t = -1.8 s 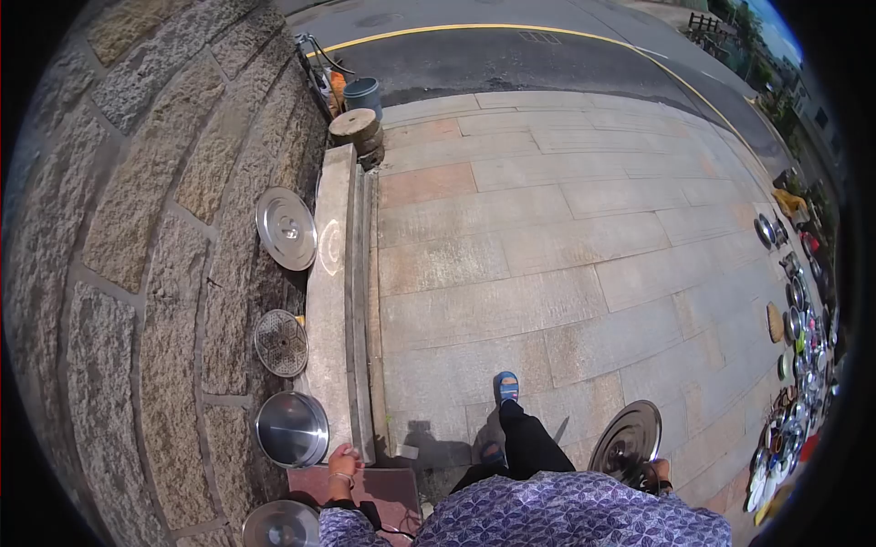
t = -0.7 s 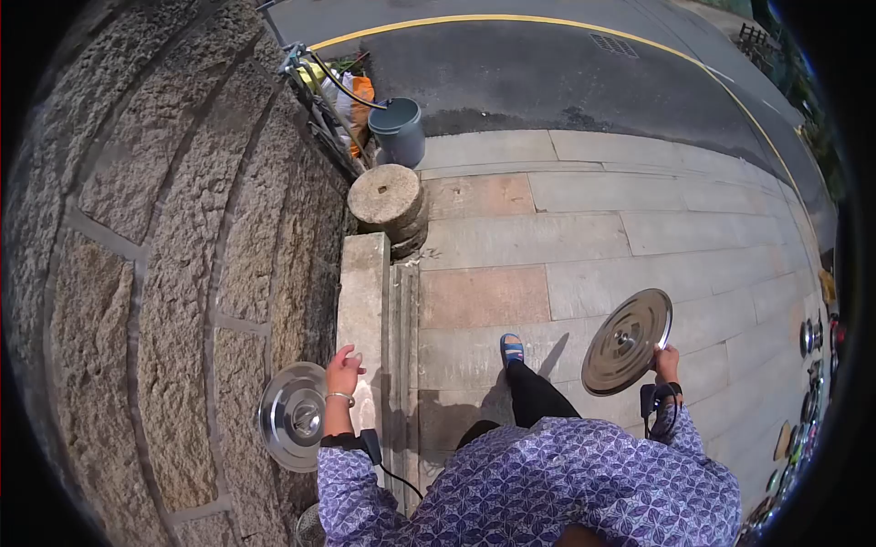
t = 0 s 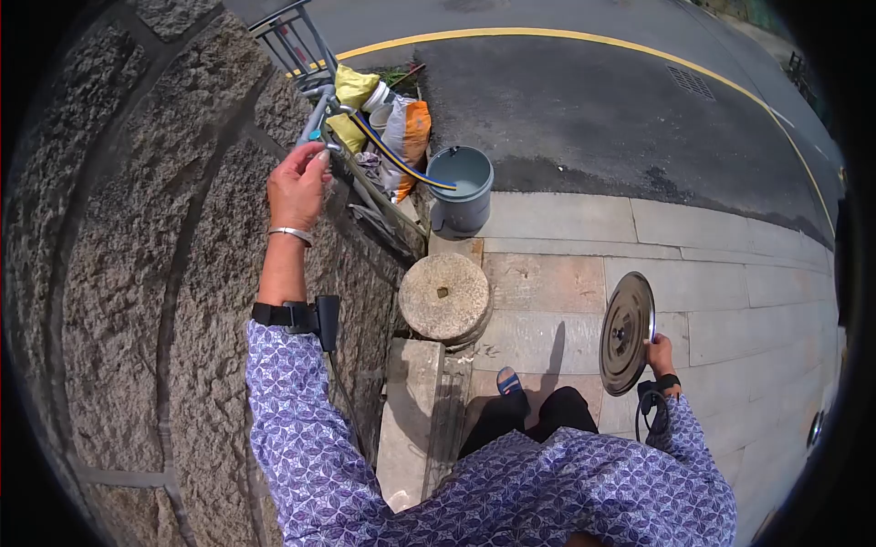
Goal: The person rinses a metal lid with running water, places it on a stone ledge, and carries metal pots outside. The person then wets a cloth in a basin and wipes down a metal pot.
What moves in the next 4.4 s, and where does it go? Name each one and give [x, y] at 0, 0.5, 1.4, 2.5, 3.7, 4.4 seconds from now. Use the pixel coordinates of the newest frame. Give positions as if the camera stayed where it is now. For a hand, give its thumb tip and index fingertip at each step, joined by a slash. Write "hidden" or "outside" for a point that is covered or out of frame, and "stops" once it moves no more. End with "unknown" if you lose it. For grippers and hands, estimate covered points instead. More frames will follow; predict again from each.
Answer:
round steel pot lid: [627, 334] [607, 294] [496, 193] [469, 207] [461, 211] [463, 183]
chrome tap handle: [326, 93] [331, 102] [324, 111] [327, 104] stops
left hand: [320, 150]/[322, 140] [338, 98]/[329, 93] [329, 99]/[314, 105] [406, 164]/[398, 154] [427, 250]/[431, 256] [443, 199]/[442, 195]
right hand: [645, 336]/[646, 338] [621, 294]/[625, 297] [500, 199]/[505, 200] [463, 191]/[467, 194] [504, 203]/[500, 199] [507, 199]/[507, 203]

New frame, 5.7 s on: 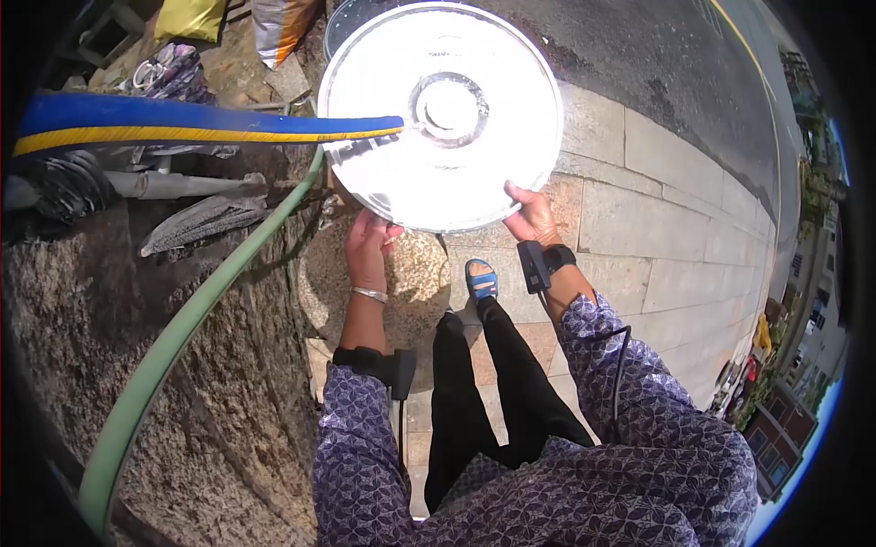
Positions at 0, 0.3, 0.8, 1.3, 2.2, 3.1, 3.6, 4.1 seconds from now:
round steel pot lid: [441, 116] [412, 108] [453, 121] [441, 141] [502, 172] [664, 253] [660, 261] [650, 271]
left hand: [383, 216]/[374, 204] [365, 207]/[364, 178] [376, 183]/[376, 182] [350, 189]/[340, 174] unknown
right hand: [506, 181]/[500, 163] [471, 167]/[465, 150] [512, 176]/[506, 158] [508, 207]/[497, 190] [540, 168]/[538, 167] [710, 306]/[703, 299] [702, 316]/[695, 306] [692, 310]/[691, 296]

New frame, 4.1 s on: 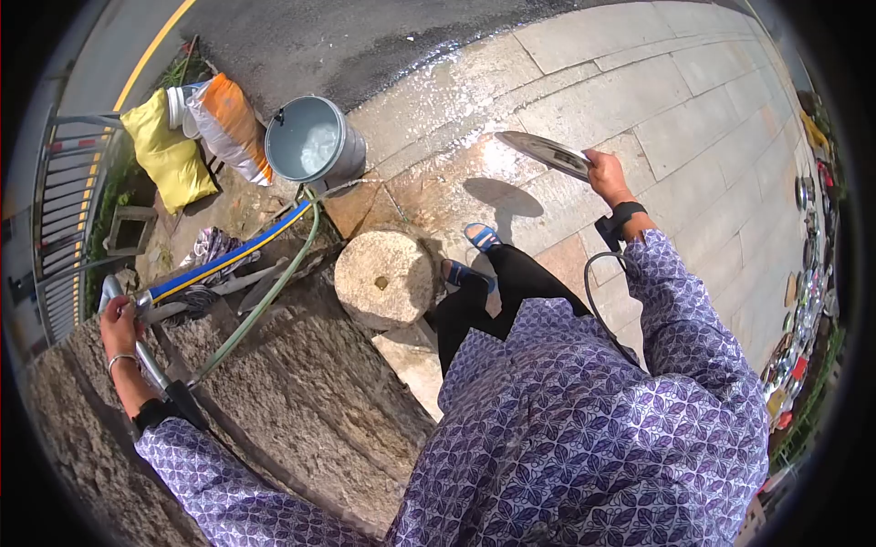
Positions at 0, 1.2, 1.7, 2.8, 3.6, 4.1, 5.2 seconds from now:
round steel pot lid: [547, 155] [495, 284] [478, 472] [462, 490] [469, 496] [469, 496] hidden
chrome tap handle: [129, 302] [172, 401] [172, 401] hidden hidden hidden hidden
left hand: [128, 299]/[128, 294] [589, 426]/[590, 423] [656, 392]/[657, 388] [630, 405]/[631, 399] [647, 393]/[648, 386] [646, 401]/[646, 395] [675, 419]/[674, 411]
right hand: [592, 159]/[581, 150] [479, 243]/[477, 238] [439, 442]/[434, 439] [409, 476]/[402, 476] [430, 444]/[419, 445] [456, 447]/[448, 447] [559, 503]/[556, 499]

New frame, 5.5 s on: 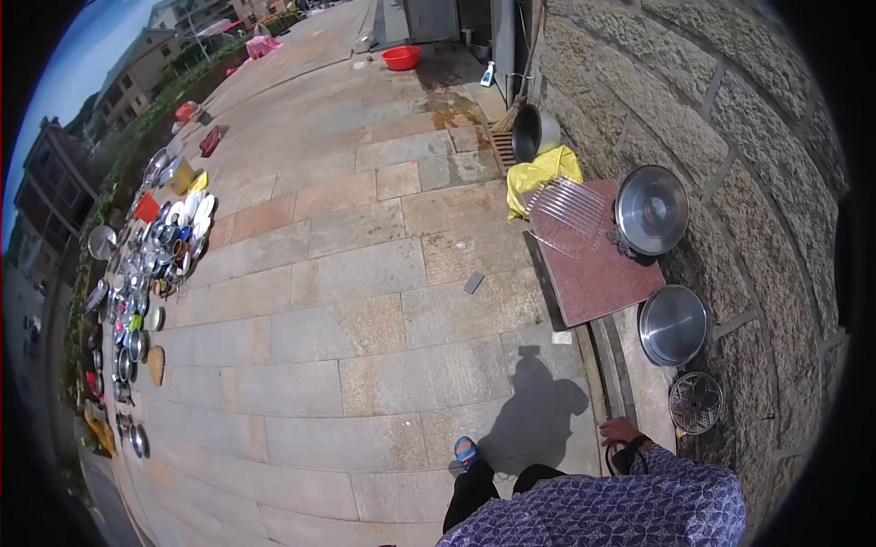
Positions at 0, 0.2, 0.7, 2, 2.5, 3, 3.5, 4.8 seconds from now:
left hand: [391, 533]/[390, 532] [340, 440]/[339, 440] [322, 329]/[323, 336] [331, 101]/[331, 105] [367, 56]/[365, 59] [387, 48]/[386, 51] [413, 31]/[411, 33] [409, 39]/[410, 42]
right hand: [602, 436]/[600, 427] [571, 421]/[568, 413] [504, 234]/[503, 238] [443, 73]/[444, 76] [451, 63]/[451, 65] [464, 34]/[465, 38] [469, 41]/[469, 41] [448, 25]/[448, 27]

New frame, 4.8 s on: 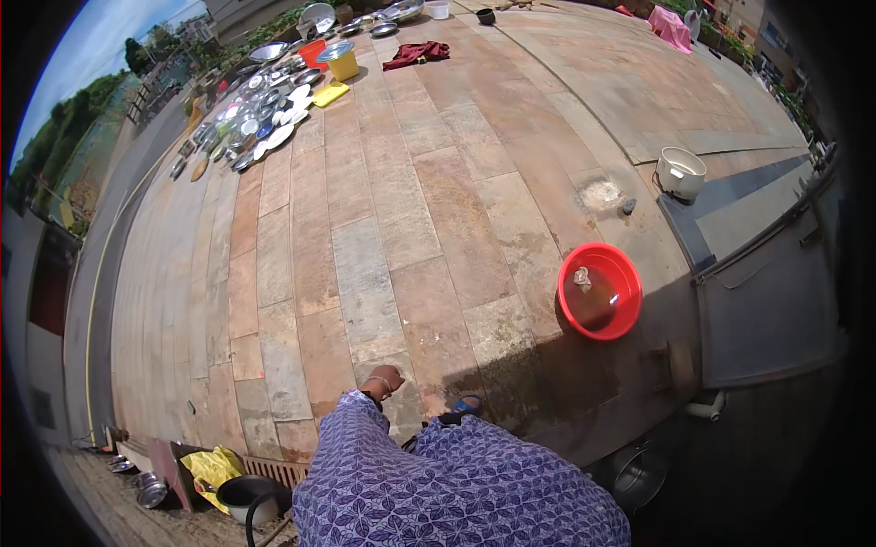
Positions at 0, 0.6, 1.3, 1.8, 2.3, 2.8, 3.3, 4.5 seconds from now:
left hand: [404, 375]/[396, 379] [356, 371]/[356, 376] [365, 338]/[361, 344] unknown
right hand: [585, 455]/[584, 453] [584, 390]/[583, 387] [590, 348]/[588, 346] unknown

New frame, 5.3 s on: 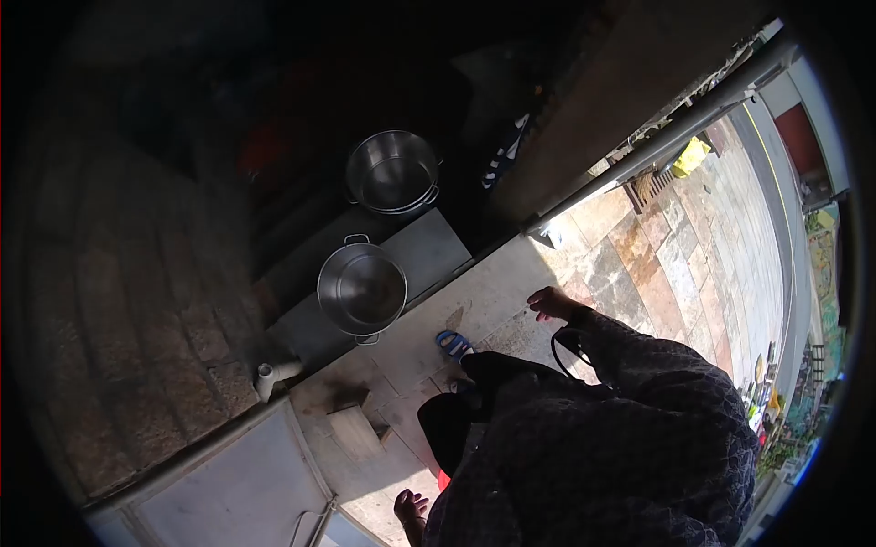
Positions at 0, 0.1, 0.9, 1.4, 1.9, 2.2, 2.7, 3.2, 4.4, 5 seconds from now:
left hand: [407, 488]/[403, 484] [395, 482]/[392, 479] [250, 357]/[252, 358] [274, 331]/[276, 331] [267, 251]/[268, 251] [233, 261]/[234, 262] [226, 264]/[228, 265] [224, 280]/[226, 281] [260, 251]/[262, 250] [329, 254]/[331, 253]
right hand: [532, 305]/[530, 302] [526, 300]/[524, 296] [478, 380]/[479, 375] [495, 381]/[496, 376] [437, 400]/[440, 396] [405, 381]/[410, 379] [399, 355]/[406, 353] [398, 357]/[406, 355] [355, 424]/[361, 422] [336, 447]/[341, 446]

